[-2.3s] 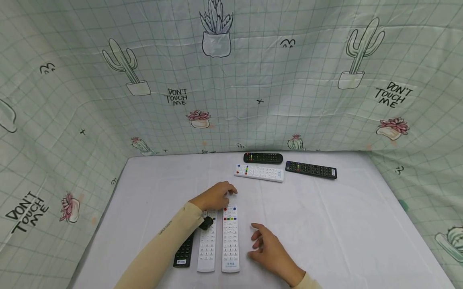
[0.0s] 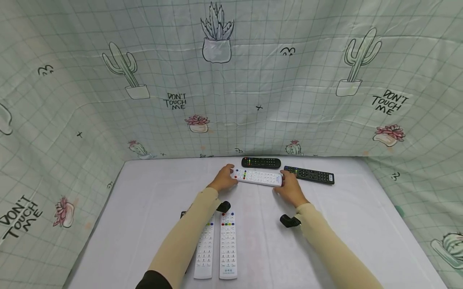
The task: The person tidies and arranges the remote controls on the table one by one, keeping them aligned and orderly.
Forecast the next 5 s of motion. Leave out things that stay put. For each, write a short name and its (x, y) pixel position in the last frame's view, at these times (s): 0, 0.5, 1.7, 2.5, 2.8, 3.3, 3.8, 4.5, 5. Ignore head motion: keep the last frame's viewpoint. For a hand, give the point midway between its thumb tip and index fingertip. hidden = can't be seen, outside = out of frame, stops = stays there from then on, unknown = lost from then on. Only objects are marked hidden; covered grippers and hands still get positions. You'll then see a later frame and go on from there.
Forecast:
white remote control: (258, 177) (258, 178) (261, 192) (264, 209) (264, 216) (264, 226) (261, 235) (254, 240) (253, 241)
left hand: (237, 173) (238, 174) (239, 184) (244, 193) (247, 196) (251, 201) (252, 207) (251, 211) (251, 212)
right hand: (279, 180) (280, 182) (286, 200) (287, 225) (285, 235) (282, 249) (274, 257) (263, 259) (261, 259)

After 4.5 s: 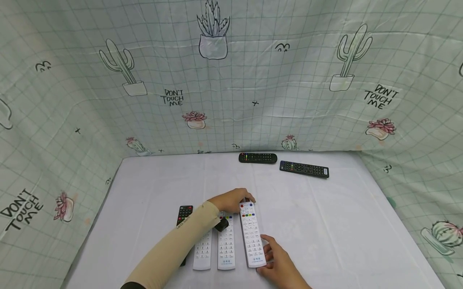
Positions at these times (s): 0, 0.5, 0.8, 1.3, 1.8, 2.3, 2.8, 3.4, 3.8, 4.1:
left hand: (249, 205) (248, 206) (248, 207) (249, 207) (248, 195) (242, 179) (237, 166) (240, 162) (241, 160) (244, 160)
right hand: (261, 251) (258, 251) (258, 252) (258, 252) (270, 235) (278, 208) (276, 176) (274, 161) stops

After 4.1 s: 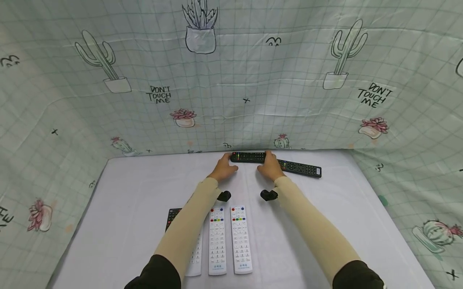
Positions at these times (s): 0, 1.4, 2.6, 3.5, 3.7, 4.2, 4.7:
rounded black remote control: (250, 157) (248, 180) (264, 210) (268, 222) (267, 225) stops
left hand: (235, 159) (230, 176) (250, 193) (264, 199) (263, 202) (261, 203) (259, 205)
right hand: (264, 158) (268, 182) (280, 222) (278, 239) (275, 241) stops

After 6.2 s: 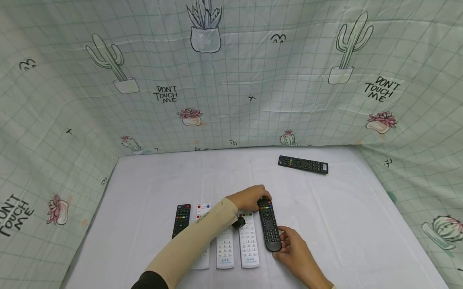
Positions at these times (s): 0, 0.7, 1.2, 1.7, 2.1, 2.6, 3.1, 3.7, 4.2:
rectangular black remote with white label: (303, 165) (303, 165) (303, 165) (303, 165) (303, 165) (302, 165) (300, 172) (297, 185) (298, 195)
left hand: (266, 203) (271, 181) (272, 170) (272, 164) (278, 163) (283, 164) (280, 167) (275, 177) (276, 183)
right hand: (277, 239) (300, 206) (321, 180) (330, 171) (327, 169) (322, 168) (322, 177) (320, 193) (321, 206)

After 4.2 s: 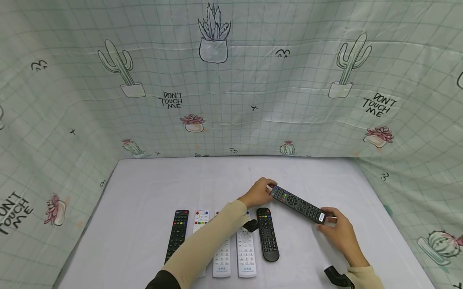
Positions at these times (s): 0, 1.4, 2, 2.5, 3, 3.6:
rectangular black remote with white label: (297, 204) (297, 221) (296, 231) (294, 234) stops
left hand: (275, 191) (283, 197) (287, 204) (287, 207) stops
right hand: (319, 216) (311, 241) (307, 250) (303, 252) (299, 253) (298, 253)

